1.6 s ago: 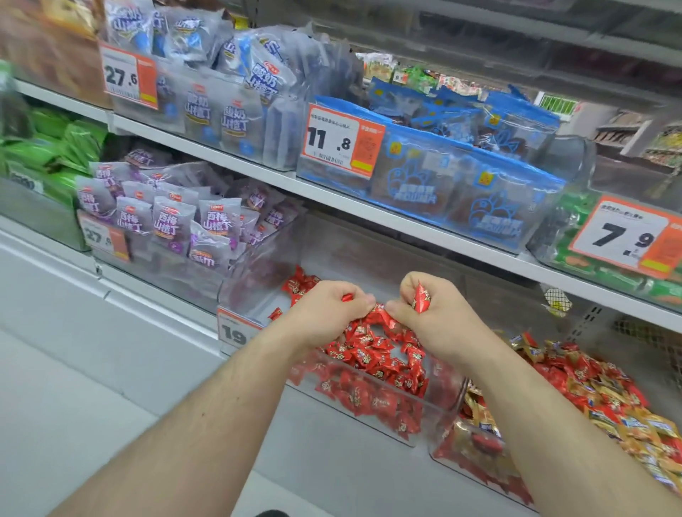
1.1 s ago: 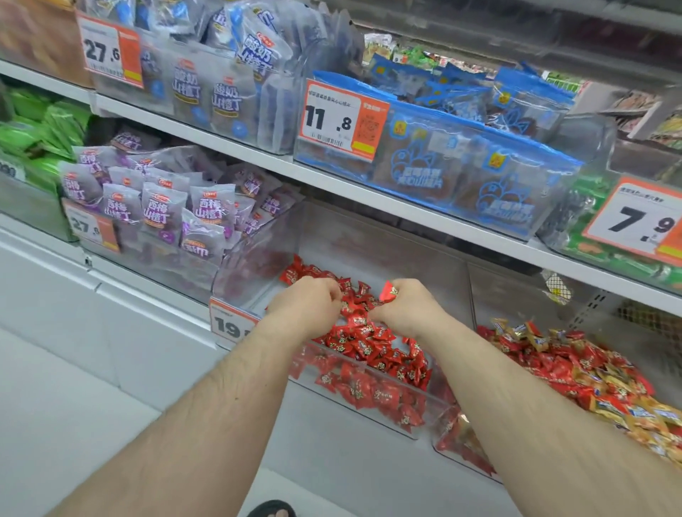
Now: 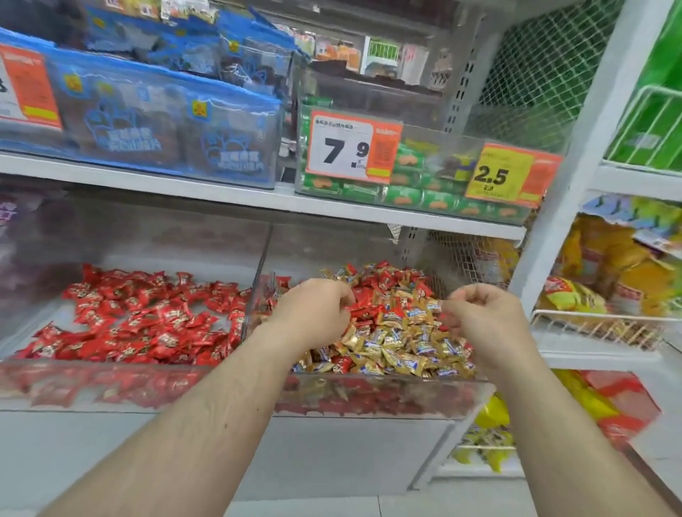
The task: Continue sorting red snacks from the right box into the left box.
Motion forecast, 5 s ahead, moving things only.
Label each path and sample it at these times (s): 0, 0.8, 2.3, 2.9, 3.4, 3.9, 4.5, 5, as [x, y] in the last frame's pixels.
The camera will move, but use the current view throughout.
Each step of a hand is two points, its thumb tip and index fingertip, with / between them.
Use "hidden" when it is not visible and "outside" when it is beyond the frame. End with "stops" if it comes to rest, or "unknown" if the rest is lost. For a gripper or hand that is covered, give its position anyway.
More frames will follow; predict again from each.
bunch of red wrapped candies: hidden hidden [343, 310] [286, 245] hidden hidden hidden hidden
bunch of red wrapped candies: hidden [452, 300] [384, 307] [359, 282] [173, 309] hidden hidden hidden
left hand: [343, 309]/[355, 302] [321, 291]/[352, 284] [347, 312]/[344, 295] [298, 239]/[290, 259] [143, 286]/[136, 301] [227, 269]/[227, 253] [295, 274]/[308, 253] [298, 289]/[308, 278]
right hand: [448, 307]/[448, 306] [446, 300]/[442, 289] [372, 306]/[389, 305] [364, 272]/[364, 296] [166, 298]/[174, 313] [263, 291]/[254, 300] [347, 288]/[322, 296] [323, 307]/[328, 310]

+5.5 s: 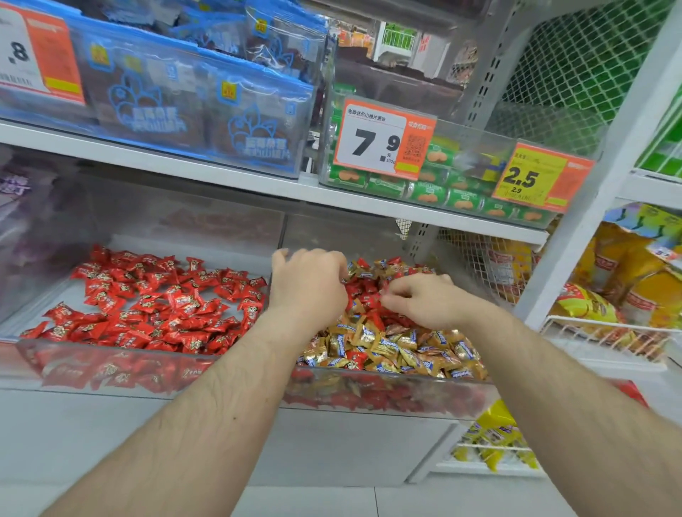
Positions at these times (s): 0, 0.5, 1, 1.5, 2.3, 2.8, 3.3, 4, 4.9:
bunch of red wrapped candies: hidden hidden hidden hidden [344, 281] [360, 298] [252, 242] [171, 280] hidden
bunch of red wrapped candies: hidden hidden hidden hidden [427, 299] [399, 310] [374, 281] [202, 294] hidden
left hand: [328, 277]/[348, 274] [376, 296]/[388, 292] [368, 323]/[375, 302] [341, 294]/[362, 296] [347, 284]/[343, 277] [369, 299]/[359, 295] [268, 241]/[249, 251] [163, 289]/[174, 261] [277, 294]/[289, 268]
right hand: [379, 290]/[386, 310] [452, 299]/[436, 304] [439, 319]/[428, 292] [391, 324]/[381, 296] [411, 298]/[409, 284] [391, 313]/[400, 309] [354, 285]/[365, 278] [186, 309]/[184, 282] [337, 308]/[351, 300]

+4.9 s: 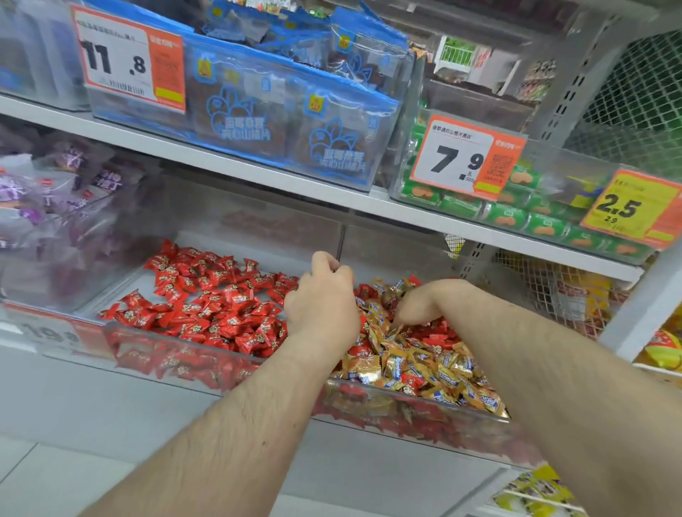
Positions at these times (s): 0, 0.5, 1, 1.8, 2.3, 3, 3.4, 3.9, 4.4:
bunch of red wrapped candies: hidden hidden hidden [428, 338] [445, 338] [425, 297] [419, 307] [423, 285] [248, 254]
bunch of red wrapped candies: hidden hidden hidden [520, 342] [521, 335] [522, 325] [458, 330] [487, 306] [318, 279]
left hand: [334, 304]/[349, 280] [371, 288]/[387, 264] [453, 329]/[461, 331] [414, 335]/[445, 337] [462, 353]/[455, 339] [419, 299]/[433, 299] [437, 315]/[413, 321] [441, 299]/[434, 306] [252, 264]/[252, 269]
right hand: [388, 324]/[401, 318] [422, 295]/[430, 307] [509, 300]/[464, 328] [528, 358]/[511, 319] [458, 353]/[484, 378] [518, 328]/[520, 323] [454, 323]/[458, 317] [482, 307]/[484, 311] [303, 290]/[300, 301]

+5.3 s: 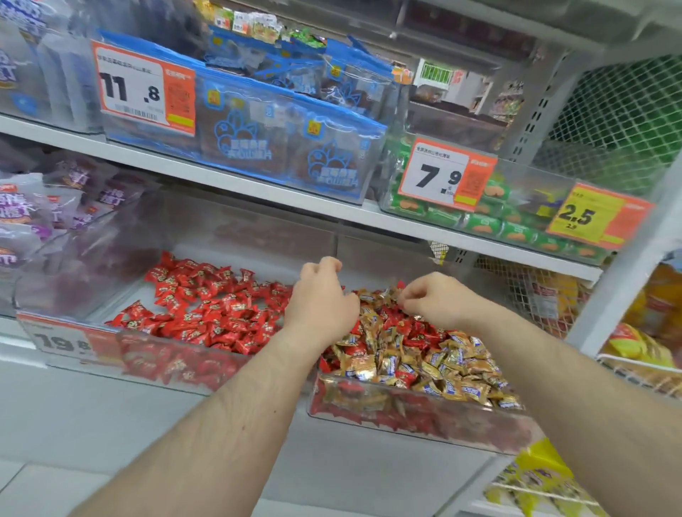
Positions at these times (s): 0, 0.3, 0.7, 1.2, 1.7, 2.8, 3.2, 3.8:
bunch of red wrapped candies: hidden hidden hidden hidden hidden hidden [479, 361] [498, 326]
left hand: [348, 289]/[339, 260] [342, 302]/[340, 270] [350, 297]/[355, 261] [431, 333]/[442, 328] [479, 372]/[447, 334] [423, 303]/[420, 316] [444, 352]/[430, 336] [414, 307]/[417, 315]
right hand: [407, 301]/[400, 313] [377, 326]/[377, 323] [421, 338]/[418, 342] [464, 305]/[439, 321] [512, 337]/[503, 327] [510, 350]/[516, 348] [454, 362]/[475, 363] [481, 325]/[480, 306]

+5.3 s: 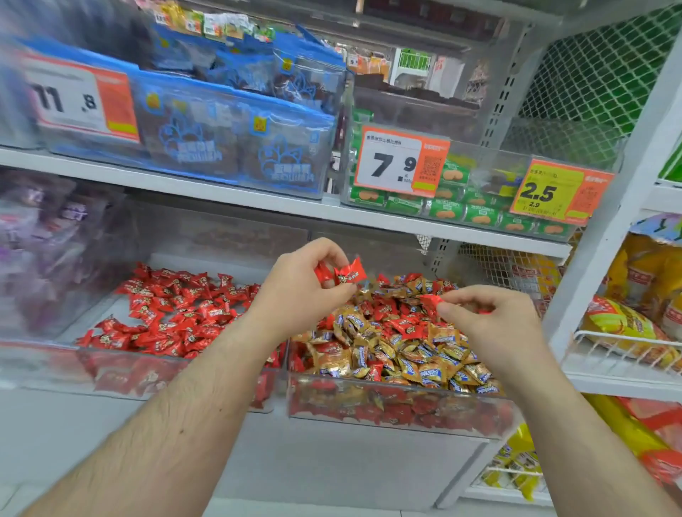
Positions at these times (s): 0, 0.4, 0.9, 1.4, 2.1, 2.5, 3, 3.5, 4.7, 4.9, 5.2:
bunch of red wrapped candies: [342, 273] [212, 282] hidden hidden hidden hidden hidden hidden hidden hidden hidden
bunch of red wrapped candies: [434, 304] [245, 297] hidden hidden hidden hidden hidden hidden hidden hidden hidden
bunch of red wrapped candies: hidden hidden hidden hidden hidden hidden [402, 321] [385, 296] [388, 282] [347, 267] [256, 281]
bunch of red wrapped candies: hidden hidden hidden hidden hidden hidden [491, 319] [468, 303] [447, 295] [420, 294] [313, 286]
left hand: [352, 287]/[346, 274] [223, 292]/[207, 283] [188, 305]/[206, 274] [222, 316]/[250, 311] [339, 269]/[349, 243] [393, 317]/[419, 302] [404, 334]/[406, 322] [374, 287]/[395, 281] [401, 280]/[400, 286] [346, 254]/[347, 261] [257, 268]/[258, 270]
right hand: [436, 304]/[437, 305] [243, 297]/[244, 303] [250, 254]/[254, 264] [310, 257]/[311, 284] [418, 275]/[398, 282] [474, 325]/[446, 310] [487, 314]/[484, 306] [438, 332]/[457, 332] [454, 285]/[443, 299] [424, 283]/[413, 294] [310, 284]/[307, 287]

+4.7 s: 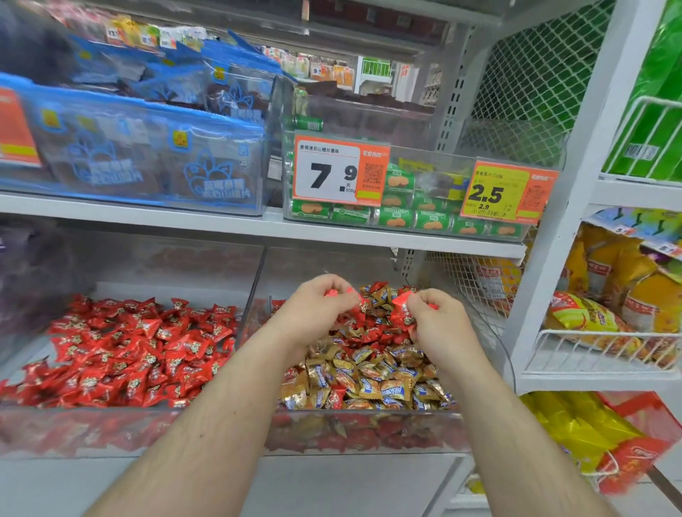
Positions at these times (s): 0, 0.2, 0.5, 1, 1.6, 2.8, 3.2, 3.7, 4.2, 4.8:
bunch of red wrapped candies: [343, 297] [293, 286] [194, 309] hidden hidden hidden hidden hidden hidden hidden
bunch of red wrapped candies: [405, 306] [374, 308] [254, 311] hidden hidden hidden hidden hidden hidden hidden
bunch of red wrapped candies: hidden hidden hidden hidden hidden hidden [331, 336] [340, 347] [330, 332] [318, 312]
bunch of red wrapped candies: hidden hidden hidden hidden hidden hidden hidden [371, 338] [443, 318] [398, 320]
left hand: [356, 294]/[355, 301] [292, 272]/[293, 280] [196, 295]/[194, 298] [122, 279]/[141, 292] [258, 318]/[243, 299] [324, 334]/[350, 321] [309, 344]/[338, 325] [356, 356]/[334, 361] [302, 327]/[320, 314] [338, 314]/[315, 310]
right hand: [412, 295]/[401, 311] [377, 297]/[367, 309] [251, 310]/[247, 314] [166, 280]/[185, 286] [267, 421]/[252, 385] [426, 322]/[422, 321] [384, 327]/[364, 307] [376, 332]/[369, 336] [455, 309]/[439, 300] [396, 325]/[393, 315]

